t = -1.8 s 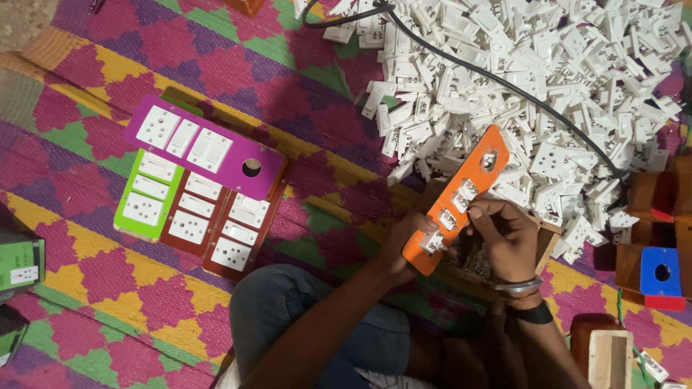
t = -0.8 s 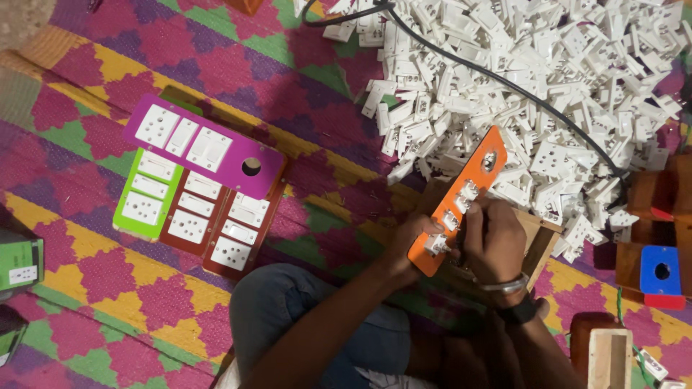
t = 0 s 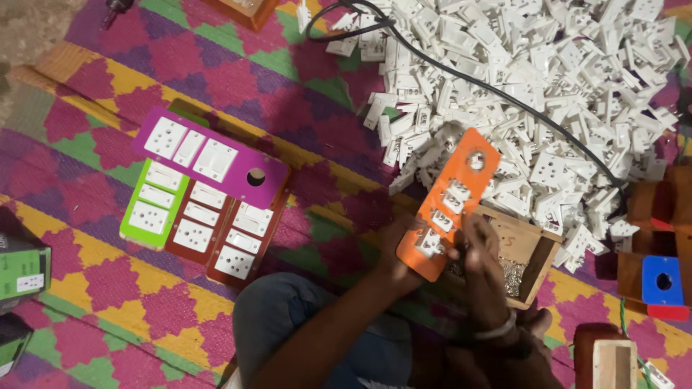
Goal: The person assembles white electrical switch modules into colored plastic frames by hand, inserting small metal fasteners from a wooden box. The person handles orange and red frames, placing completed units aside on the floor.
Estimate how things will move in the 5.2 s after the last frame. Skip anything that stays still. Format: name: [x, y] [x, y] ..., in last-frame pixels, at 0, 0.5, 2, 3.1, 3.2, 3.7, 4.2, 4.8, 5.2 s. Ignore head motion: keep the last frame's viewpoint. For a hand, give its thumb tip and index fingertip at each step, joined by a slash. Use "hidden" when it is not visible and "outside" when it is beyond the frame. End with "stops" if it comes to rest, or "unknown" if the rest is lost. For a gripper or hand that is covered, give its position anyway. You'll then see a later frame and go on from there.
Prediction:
orange switch plate: [449, 204] [445, 200] [473, 222] [480, 226] [480, 223] [476, 222] [478, 225] [482, 227] [485, 229]
left hand: [419, 221]/[456, 217] [418, 215]/[452, 212] [451, 256]/[473, 210] [455, 265]/[476, 210] [457, 264]/[478, 208] [454, 246]/[464, 214] [456, 250]/[462, 219] [461, 256]/[468, 226] [462, 260]/[470, 230]
right hand: [480, 248]/[467, 218] [472, 246]/[463, 213] [493, 215]/[492, 207] [504, 206]/[514, 210] [494, 220]/[506, 209] [488, 270]/[495, 264] [505, 255]/[509, 247] [499, 236]/[497, 230] [503, 227]/[508, 222]

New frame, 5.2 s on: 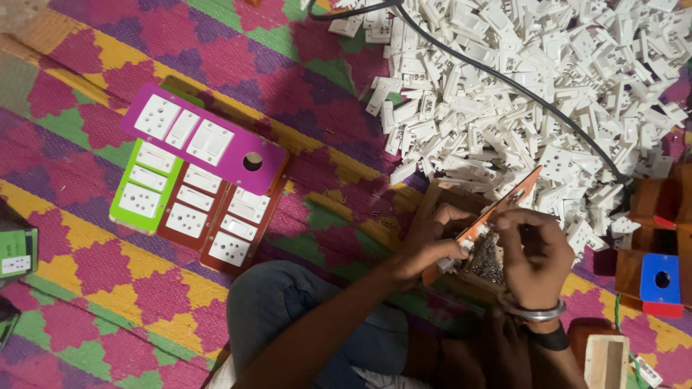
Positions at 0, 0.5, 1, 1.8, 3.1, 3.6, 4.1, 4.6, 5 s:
orange switch plate: [486, 221] [485, 224] [481, 232] outside [110, 360] [238, 211] [522, 282] stops
red switch plate: hidden hidden hidden outside outside outside outside [577, 337] [561, 331]
wooden switchboard base: [603, 358] [603, 358] [603, 358] outside [246, 229] [254, 201] [265, 211] stops
wooden switchboard base: hidden hidden hidden outside outside outside [655, 191] [558, 317] [546, 306]
left hand: [461, 252]/[471, 222] [462, 255]/[474, 225] [466, 260]/[476, 227] [576, 358]/outside [160, 223]/[184, 161] [164, 184]/[184, 133] [400, 232]/[400, 210] [568, 374]/[565, 321] [572, 365]/[572, 337]
right hand: [505, 220]/[510, 215] [485, 228]/[495, 206] [497, 229]/[498, 212] outside/[499, 379] [266, 305]/[269, 288] [512, 338]/[523, 331] outside [545, 348]/[604, 346] [543, 353]/[574, 346]

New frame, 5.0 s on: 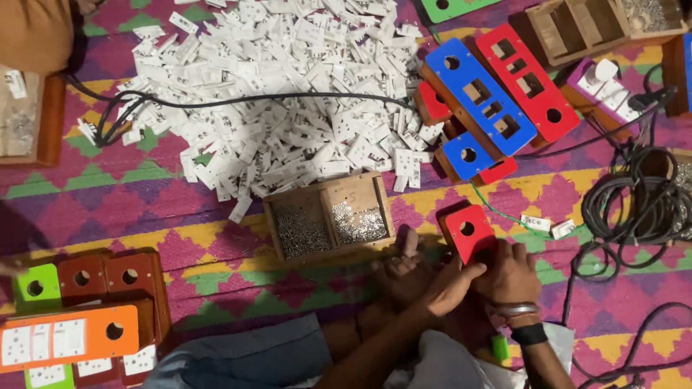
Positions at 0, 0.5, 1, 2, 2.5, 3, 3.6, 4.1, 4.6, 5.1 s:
red switch plate: [475, 243] [536, 274] [513, 252] [317, 226] [261, 175] [297, 180] [335, 186] [306, 179] [275, 184] [277, 185]
wooden switchboard base: [449, 232] [531, 255] [520, 251] [501, 243] stops
white socket module: hidden hidden hidden hidden [369, 145] [293, 212] [304, 224] [293, 211] [269, 213] [269, 215]
left hand: [487, 267]/[483, 242] [492, 316]/[494, 260] [455, 267]/[474, 222] [259, 229]/[286, 203] [211, 216]/[231, 188] [252, 210]/[279, 183] [284, 204]/[287, 185] [274, 204]/[286, 189] [253, 206]/[261, 187] [253, 208]/[260, 184]
right hand: [480, 268]/[497, 246] [523, 263]/[575, 263] [489, 270]/[497, 229] [373, 226]/[351, 185] [368, 144]/[376, 134] [306, 217]/[301, 204] [300, 224]/[274, 212] [299, 212]/[299, 202] [315, 239]/[311, 230] [318, 231]/[315, 224]

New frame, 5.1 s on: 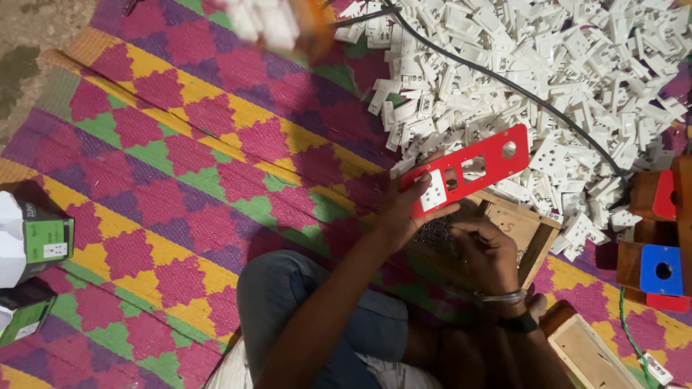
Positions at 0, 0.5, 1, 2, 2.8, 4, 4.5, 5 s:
red switch plate: [466, 171] [477, 173] [484, 182] [455, 155] [488, 185] [507, 190] [536, 201] [481, 150]
white socket module: [431, 190] [436, 195] [445, 200] [420, 179] [444, 201] [457, 209] [487, 223] [442, 187]
left hand: [427, 175]/[439, 156] [428, 179]/[440, 161] [443, 190]/[454, 175] [408, 169]/[428, 157] [435, 188]/[450, 178] [438, 185]/[455, 174] [471, 232]/[494, 219] [431, 199]/[431, 184]
right hand: [454, 233]/[455, 225] [457, 226]/[453, 217] [454, 219]/[450, 215] [437, 233]/[436, 224] [477, 215]/[471, 207] [518, 203]/[507, 206] [553, 200]/[544, 203] [519, 221]/[521, 220]

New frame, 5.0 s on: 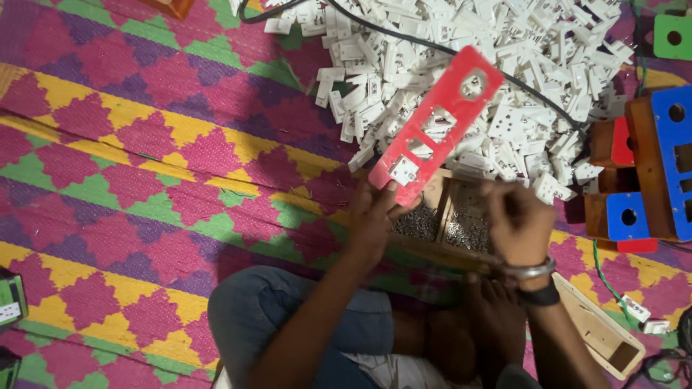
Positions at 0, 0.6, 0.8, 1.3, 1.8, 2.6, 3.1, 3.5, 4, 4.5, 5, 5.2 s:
red switch plate: [436, 126] [439, 138] [446, 139] [453, 140] [455, 142] [456, 143] [424, 138] [433, 135] [442, 138] [455, 145] [472, 157] [474, 159]
white socket module: [403, 171] [413, 181] [418, 184] [423, 187] [425, 187] [427, 190] [406, 179] [414, 179] [420, 183] [428, 188] [435, 201] [435, 203]
left hand: [394, 185]/[392, 169] [406, 192]/[397, 175] [411, 195]/[404, 178] [416, 198]/[409, 179] [419, 199]/[412, 180] [421, 201]/[415, 181] [404, 193]/[398, 179] [409, 190]/[401, 174] [413, 194]/[401, 173] [418, 201]/[414, 177] [428, 204]/[429, 187] [427, 207]/[429, 188]
right hand: [484, 192]/[486, 190] [463, 230]/[465, 224] [458, 216]/[460, 207] [445, 205]/[445, 196] [450, 206]/[448, 198] [447, 201]/[444, 195] [422, 217]/[423, 200] [423, 229]/[428, 192] [459, 234]/[460, 227] [471, 221]/[469, 213] [445, 199]/[445, 190] [447, 198]/[447, 192]

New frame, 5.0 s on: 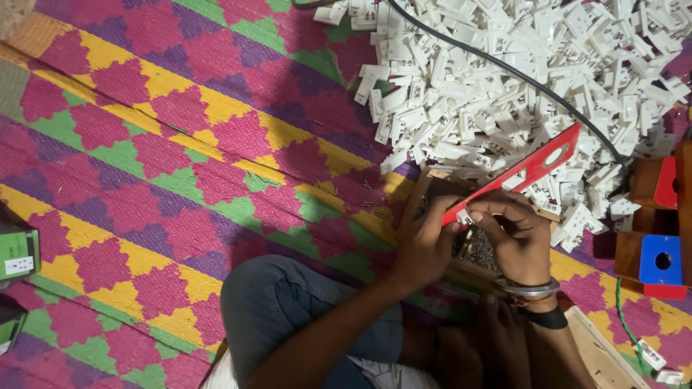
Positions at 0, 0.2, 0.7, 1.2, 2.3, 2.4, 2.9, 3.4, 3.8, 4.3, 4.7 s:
red switch plate: [511, 176] [514, 178] [516, 183] [520, 186] [439, 141] [412, 119] [445, 145] [461, 168] [472, 171] [478, 183] [459, 151]
white socket module: [465, 216] [464, 218] [468, 218] hidden [394, 184] [375, 172] [399, 187] hidden hidden hidden hidden
narrow white switch module: hidden hidden hidden hidden hidden hidden hidden [491, 204] [466, 195] [447, 196] [421, 175]
left hand: [458, 218]/[460, 200] [456, 221]/[461, 202] [455, 227]/[461, 203] [464, 228]/[467, 206] [411, 194]/[383, 143] [398, 179]/[363, 133] [418, 198]/[390, 143] [428, 208]/[415, 153] [428, 212]/[425, 159] [426, 210]/[432, 166] [421, 197]/[404, 147]
right hand: [474, 215]/[475, 205] [475, 214]/[476, 207] [484, 214]/[494, 207] [486, 212]/[501, 212] [502, 185]/[491, 188] [520, 148]/[525, 140] [504, 117]/[506, 105] [510, 204]/[514, 188] [478, 208]/[483, 201] [453, 209]/[460, 212] [441, 231]/[457, 208]

